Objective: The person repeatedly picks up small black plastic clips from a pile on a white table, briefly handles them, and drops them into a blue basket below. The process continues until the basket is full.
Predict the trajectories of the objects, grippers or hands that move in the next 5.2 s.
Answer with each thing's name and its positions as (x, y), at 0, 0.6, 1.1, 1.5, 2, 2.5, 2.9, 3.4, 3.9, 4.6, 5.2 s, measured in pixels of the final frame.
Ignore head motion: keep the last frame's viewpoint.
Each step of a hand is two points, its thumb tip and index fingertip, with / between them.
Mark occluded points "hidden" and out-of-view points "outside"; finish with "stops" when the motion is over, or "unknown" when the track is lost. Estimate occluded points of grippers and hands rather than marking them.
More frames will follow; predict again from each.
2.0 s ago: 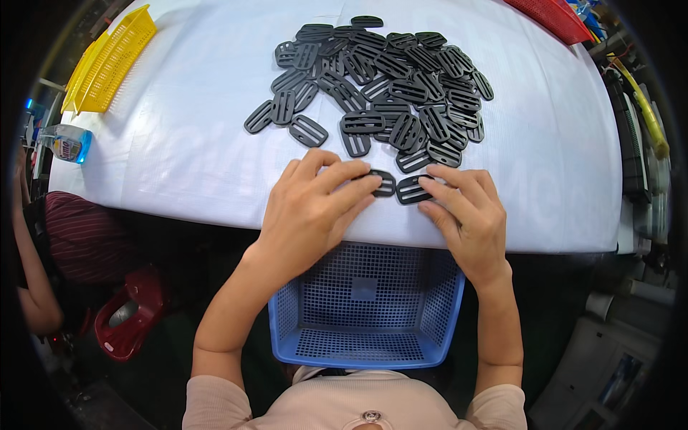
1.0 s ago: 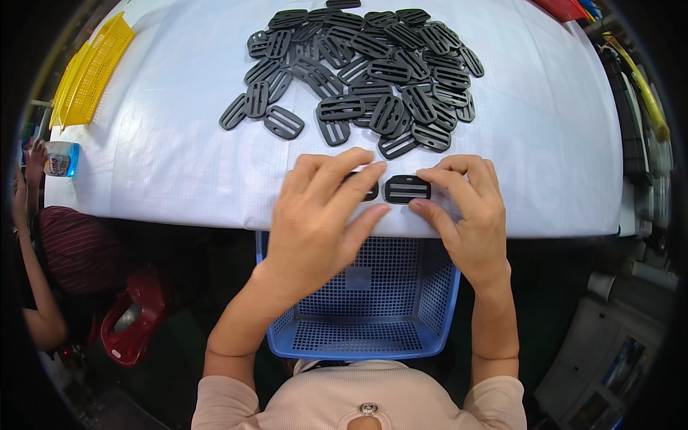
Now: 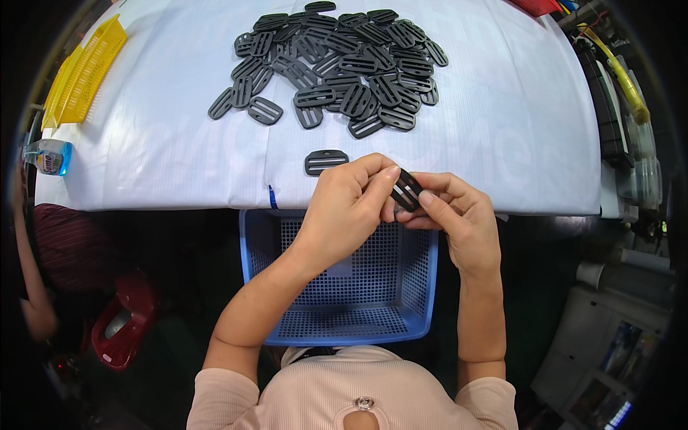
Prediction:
black plastic clip: (326, 162) (326, 162) (326, 162) (327, 164) (338, 163) (342, 162) (342, 162) (342, 162) (343, 170) hidden hidden
black plastic clip: (405, 189) (406, 186) (427, 155) (409, 160) (409, 160) (409, 160) (409, 160) (409, 160) (409, 160) hidden hidden
black plastic clip: (397, 118) (397, 118) (397, 118) (397, 118) (395, 119) (430, 122) (432, 133) (431, 131) (417, 159) hidden hidden
black plastic clip: hidden hidden hidden hidden hidden hidden hidden hidden (396, 82) (396, 82) (399, 138)
left hand: (396, 169)/(401, 182) (392, 164)/(401, 182) (378, 172)/(386, 165) (308, 183)/(315, 146) (316, 162)/(322, 151) (332, 119)/(340, 103) (363, 141)/(360, 117) (349, 132)/(350, 122) (324, 177)/(326, 153) (351, 108)/(356, 87) (340, 173)/(337, 133)
right hand: (419, 188)/(407, 181) (452, 190)/(441, 185) (439, 166)/(435, 165) (448, 176)/(447, 152) (410, 142)/(408, 120) (443, 120)/(442, 112) (459, 127)/(455, 116) (439, 141)/(438, 126) (428, 171)/(426, 146) (407, 118)/(406, 94) (401, 157)/(414, 128)

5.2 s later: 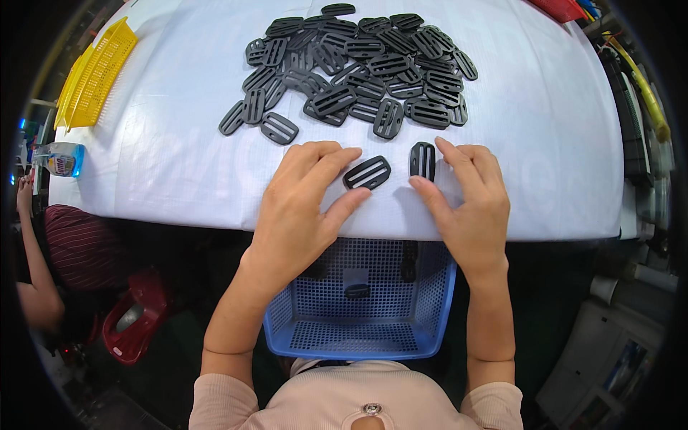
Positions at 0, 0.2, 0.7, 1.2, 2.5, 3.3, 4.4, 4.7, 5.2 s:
black plastic clip: (367, 172) (368, 173) (367, 190) (376, 181) (360, 187) (362, 190) (355, 196) stops
black plastic clip: (423, 161) (424, 164) (425, 176) (421, 197) stops
black plastic clip: (388, 118) (388, 118) (388, 118) (388, 118) (388, 118) (388, 118) (373, 149) stops
black plastic clip: (428, 114) (428, 114) (428, 114) (428, 114) (428, 114) (428, 114) (422, 109) (432, 151) (430, 153)
left hand: (358, 197)/(356, 155) (361, 204)/(352, 152) (362, 211)/(365, 171) (363, 184)/(361, 173) (341, 206)/(357, 176) (343, 209)/(359, 179) (356, 144)/(359, 131) (335, 150)/(343, 132) (333, 159)/(359, 138)
right hand: (423, 180)/(438, 150) (425, 195)/(440, 162) (421, 199)/(437, 163) (422, 196)/(434, 170) (392, 225)/(382, 200) (403, 224)/(381, 202) (445, 118)/(441, 106) (454, 142)/(449, 132) (453, 153)/(442, 141)

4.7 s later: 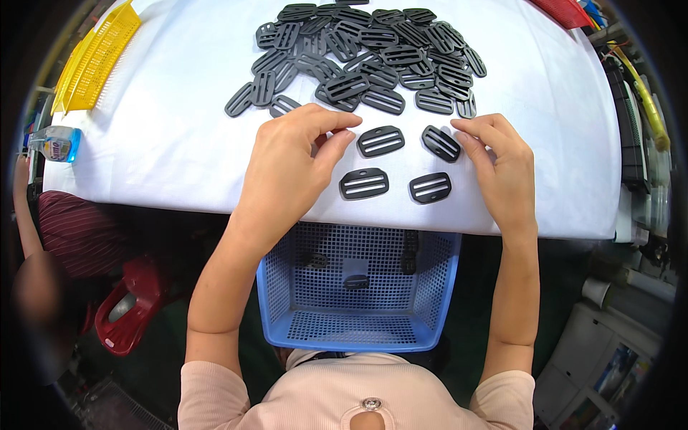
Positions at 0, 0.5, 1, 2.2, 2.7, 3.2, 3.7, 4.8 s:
black plastic clip: (383, 100) (383, 100) (383, 100) (390, 158) (405, 189) stops
black plastic clip: (434, 101) (434, 101) (434, 101) (423, 135) (419, 173) hidden hidden hidden
black plastic clip: (346, 86) (346, 86) (346, 86) (346, 86) (346, 86) (353, 148) (350, 157) (354, 154)
left hand: (345, 136)/(354, 120) (342, 146)/(369, 126) (334, 153)/(376, 133) (374, 169)/(383, 145) (316, 103)/(316, 82) (337, 151)/(326, 148) (346, 178)/(354, 131) (352, 178)/(345, 139)
right hand: (462, 136)/(457, 126) (460, 147)/(450, 134) (468, 162)/(449, 141) (433, 156)/(434, 134) (387, 109)/(382, 89) (379, 145)/(370, 121) (405, 197)/(376, 160) (394, 184)/(365, 158)

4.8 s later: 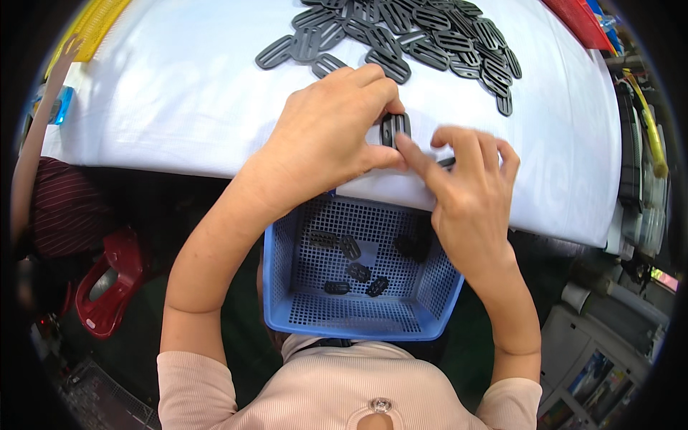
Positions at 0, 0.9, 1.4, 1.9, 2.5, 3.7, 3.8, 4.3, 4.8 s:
black plastic clip: (394, 130) (391, 133) (392, 147) (400, 149) stops
black plastic clip: (388, 66) (388, 66) (388, 66) (388, 66) (388, 66) (401, 90) (425, 108) (429, 110) (434, 113)
black plastic clip: (328, 66) (328, 66) (328, 66) (328, 66) (328, 66) (328, 66) (339, 72) (367, 113) (367, 110)
left hand: (390, 154)/(390, 112) (385, 158)/(383, 126) (325, 79)/(315, 77) (387, 166)/(395, 128) (379, 164)/(393, 130) (297, 86)/(313, 53) (317, 91)/(327, 58) (362, 138)/(367, 94) unknown
right hand: (434, 167)/(409, 135) (494, 170)/(502, 163) (416, 93)/(419, 74) (437, 171)/(426, 144) (422, 191)/(408, 155) (417, 110)/(417, 94) (442, 125)/(441, 112) (421, 149)/(398, 120) (432, 156)/(395, 121)

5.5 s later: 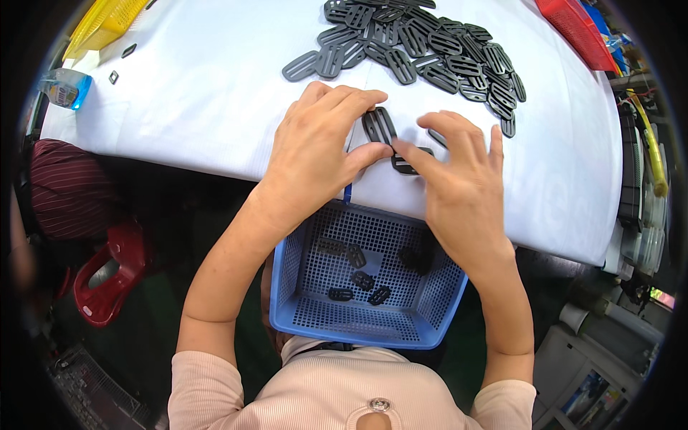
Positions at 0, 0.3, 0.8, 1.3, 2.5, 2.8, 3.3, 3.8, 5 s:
black plastic clip: (378, 127) hidden hidden hidden (382, 129) (382, 129) (382, 129) (382, 166) hidden
left hand: (374, 148)/(383, 99) (416, 143)/(423, 100) (434, 147)/(439, 122) (436, 145)/(440, 120) (361, 100)/(379, 72) (343, 111)/(359, 86) (333, 121)/(352, 106) (312, 109)/(324, 84) (364, 138)/(386, 113)
right hand: (436, 167)/(418, 137) (494, 164)/(497, 151) (449, 164)/(456, 138) (452, 163)/(457, 137) (454, 151)/(462, 140) (469, 136)/(473, 134) (493, 163)/(494, 140) (385, 232)/(372, 188) (427, 194)/(428, 159)

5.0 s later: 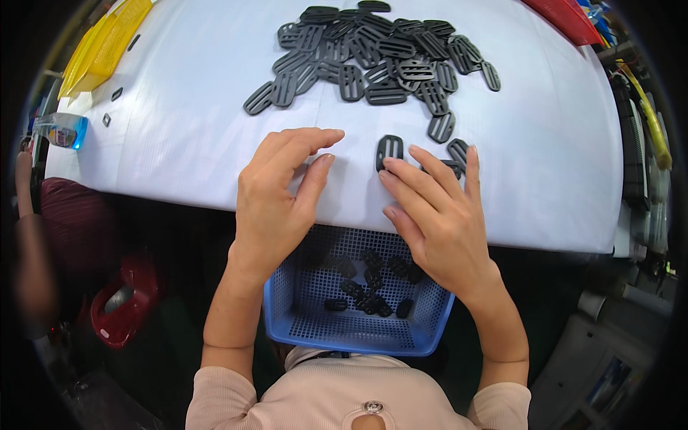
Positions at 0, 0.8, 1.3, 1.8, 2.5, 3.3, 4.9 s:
black plastic clip: (389, 153) (393, 157) (393, 149) (394, 151) (383, 181) (383, 182) (428, 197)
left hand: (321, 161)/(337, 134) (374, 175)/(387, 138) (377, 166)/(386, 131) (377, 167)/(387, 132) (367, 198)/(386, 161) (367, 193)/(383, 169) (427, 140)/(421, 122)
right hand: (397, 205)/(392, 171) (402, 186)/(395, 152) (408, 191)/(395, 153) (426, 177)/(394, 140) (421, 216)/(417, 186) (390, 215)/(389, 180) (502, 174)/(502, 167)

